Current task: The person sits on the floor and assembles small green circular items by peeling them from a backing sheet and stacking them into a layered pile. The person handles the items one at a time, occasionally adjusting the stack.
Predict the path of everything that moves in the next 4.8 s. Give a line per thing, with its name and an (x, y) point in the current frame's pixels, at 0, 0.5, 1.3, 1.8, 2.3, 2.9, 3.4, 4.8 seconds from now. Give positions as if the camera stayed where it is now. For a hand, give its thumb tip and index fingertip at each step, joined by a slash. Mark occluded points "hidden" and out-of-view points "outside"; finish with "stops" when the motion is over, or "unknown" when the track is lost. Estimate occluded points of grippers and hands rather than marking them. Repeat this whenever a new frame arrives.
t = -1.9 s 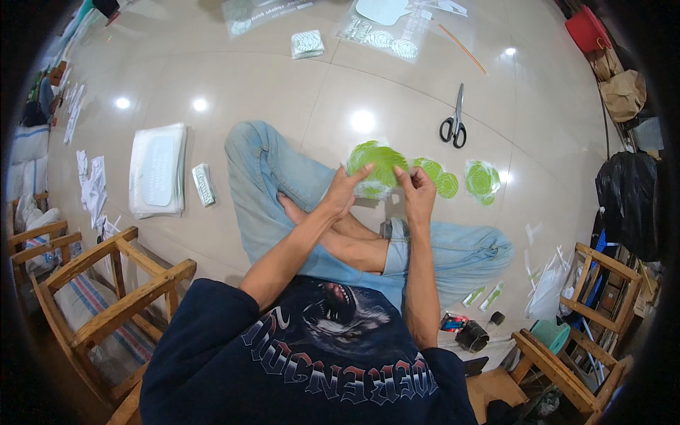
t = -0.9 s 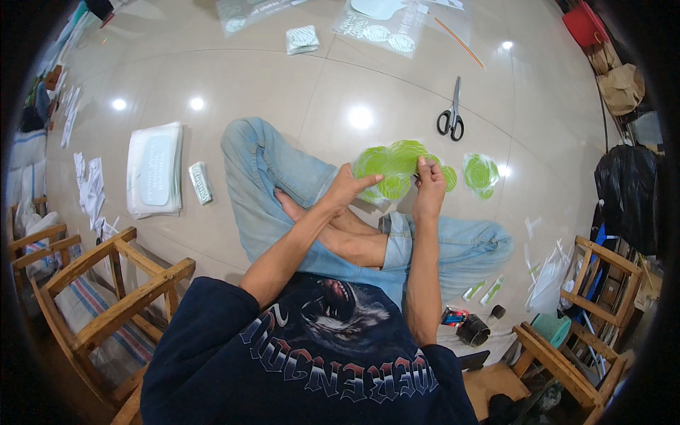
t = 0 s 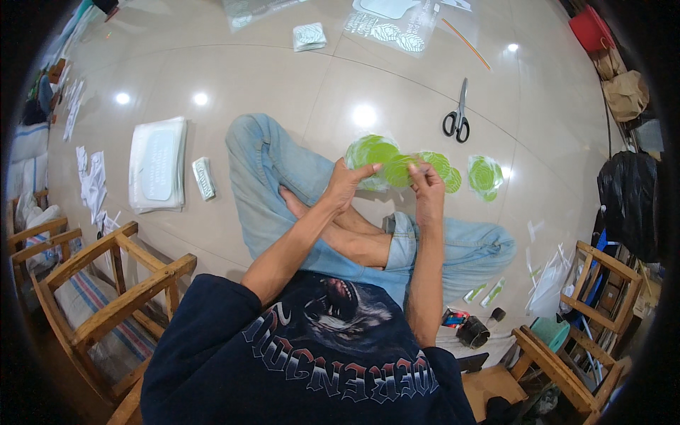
small pile of green round stickers: (441, 171) (441, 171) (436, 170) (434, 169) (427, 166) (421, 161) (416, 158) hidden
left hand: (378, 165)/(378, 154) (365, 150)/(378, 149) (351, 144)/(365, 143) (350, 145)/(362, 144) (350, 146)/(362, 143) (350, 145)/(362, 143) (351, 146)/(364, 145) (372, 162)/(373, 152)
right hand: (414, 167)/(415, 165) (397, 173)/(403, 157) (442, 166)/(449, 160) (423, 172)/(464, 179) (409, 172)/(461, 173) (408, 167)/(440, 171) (405, 169)/(432, 165) (399, 167)/(407, 165)

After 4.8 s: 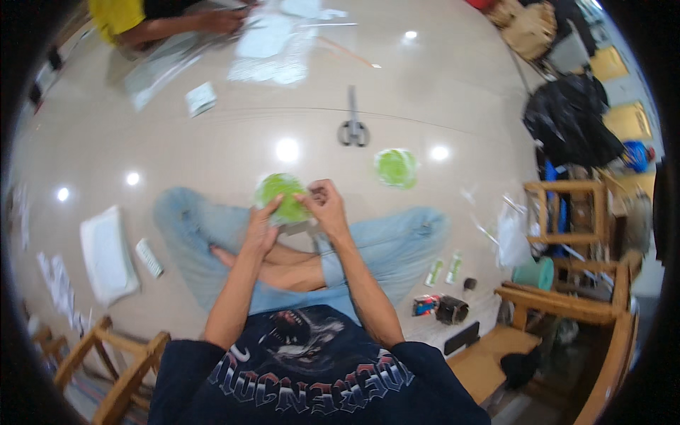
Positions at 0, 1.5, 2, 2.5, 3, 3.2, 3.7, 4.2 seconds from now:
left hand: (281, 197)/(282, 186) (266, 189)/(268, 181) (279, 192)/(277, 180) (284, 193)/(286, 185) (278, 191)/(279, 184) (280, 191)/(281, 185) (271, 190)/(271, 184) (282, 194)/(281, 182)
right hand: (308, 192)/(315, 187) (305, 189)/(315, 177) (313, 184)/(310, 193) (312, 184)/(310, 196) (321, 178)/(315, 194) (316, 181)/(310, 197) (326, 180)/(343, 172) (314, 184)/(310, 187)

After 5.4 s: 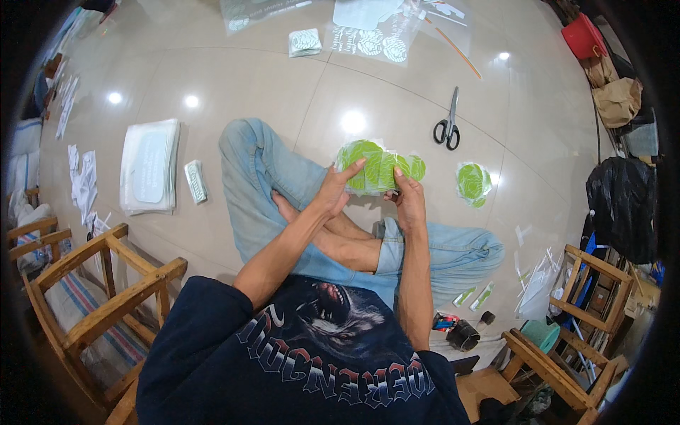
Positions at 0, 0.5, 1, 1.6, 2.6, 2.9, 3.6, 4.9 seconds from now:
left hand: (363, 160)/(367, 153) (360, 157)/(365, 152) (364, 163)/(365, 155) (371, 174)/(369, 162) (360, 159)/(360, 150) stops
right hand: (398, 170)/(388, 172) (396, 171)/(391, 168) (414, 169)/(410, 165) (411, 168)/(408, 162) (413, 168)/(429, 166) (384, 175)/(385, 183) (410, 171)/(420, 170) (409, 172)/(416, 159)

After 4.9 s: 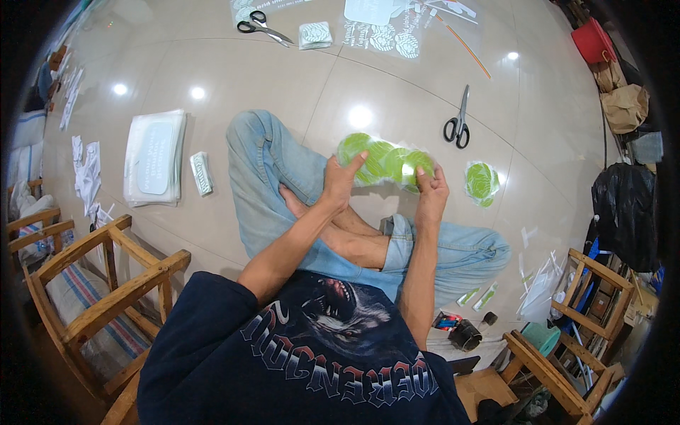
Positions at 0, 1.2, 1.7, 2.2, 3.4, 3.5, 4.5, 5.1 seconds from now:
stack of green round stickers on clear backing: (362, 158) (367, 161) (369, 160) (365, 159) (366, 159) (371, 162) (378, 177) (383, 176)
left hand: (367, 154)/(367, 150) (370, 155)/(373, 149) (373, 158)/(373, 150) (372, 158)/(370, 148) (372, 157)/(370, 148) (373, 158)/(372, 150) (387, 174)/(386, 168) (389, 174)/(392, 167)
right hand: (418, 169)/(425, 156) (420, 166)/(419, 161) (395, 168)/(397, 171) (396, 168)/(395, 173) (404, 169)/(407, 167) (405, 170)/(410, 168) (410, 166)/(412, 164) (422, 167)/(425, 168)

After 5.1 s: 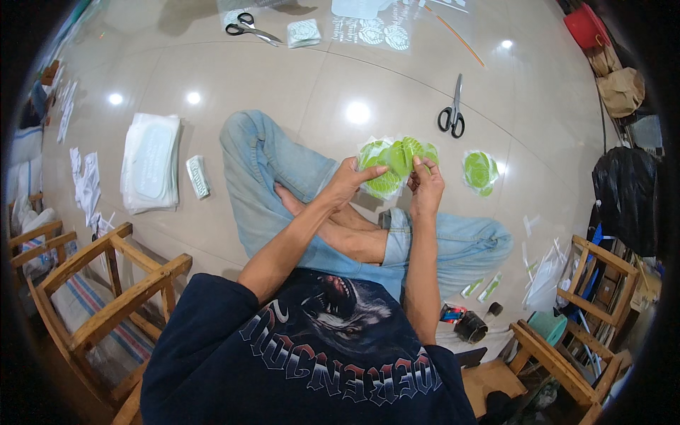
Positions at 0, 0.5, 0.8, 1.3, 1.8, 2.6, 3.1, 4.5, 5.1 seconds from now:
stack of green round stickers on clear backing: (378, 169) (360, 150) (378, 169) (362, 151) (365, 152) (367, 153) (361, 149) (358, 145) (364, 144)
left hand: (384, 167)/(387, 160) (362, 148)/(364, 144) (382, 164)/(383, 160) (369, 155)/(367, 146) (369, 151)/(370, 146) (370, 153)/(370, 146) (364, 149)/(364, 143) (362, 148)/(363, 143) (359, 144)/(364, 142)
right hand: (417, 159)/(421, 159) (433, 160)/(448, 159) (406, 156)/(406, 160) (400, 161)/(399, 162) (412, 158)/(413, 162) (394, 162)/(398, 166) (413, 156)/(404, 160) (419, 158)/(437, 159) (399, 160)/(395, 174)

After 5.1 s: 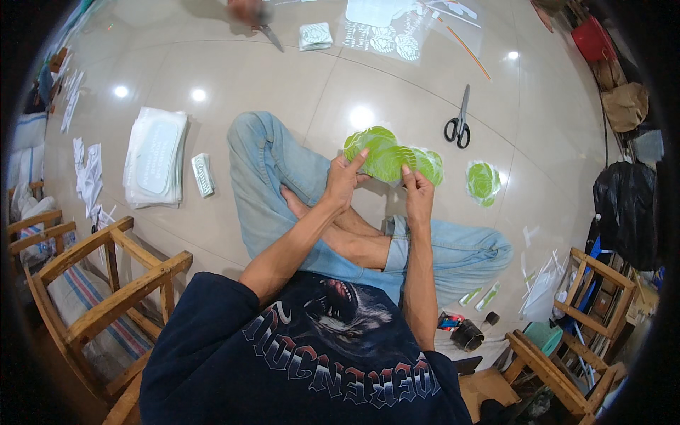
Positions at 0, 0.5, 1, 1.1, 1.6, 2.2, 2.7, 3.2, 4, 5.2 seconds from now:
stack of green round stickers on clear backing: (371, 151) (366, 147) (373, 152) (372, 151) (363, 146) (376, 162) (373, 161) (366, 156) (380, 175) hidden
left hand: (366, 151)/(371, 149) (361, 149)/(366, 147) (365, 149)/(371, 148) (364, 148)/(370, 146) (357, 147)/(362, 146) (375, 159)/(380, 157) (372, 157)/(376, 153) (364, 153)/(370, 154) (373, 159)/(382, 180) (386, 165)/(383, 159)
right hand: (405, 168)/(400, 182) (417, 163)/(422, 165) (398, 168)/(394, 175) (398, 168)/(395, 172) (427, 167)/(445, 166) (417, 165)/(409, 165) (429, 166)/(426, 162) (400, 169)/(399, 175) (385, 170)/(393, 153) (406, 165)/(432, 165)

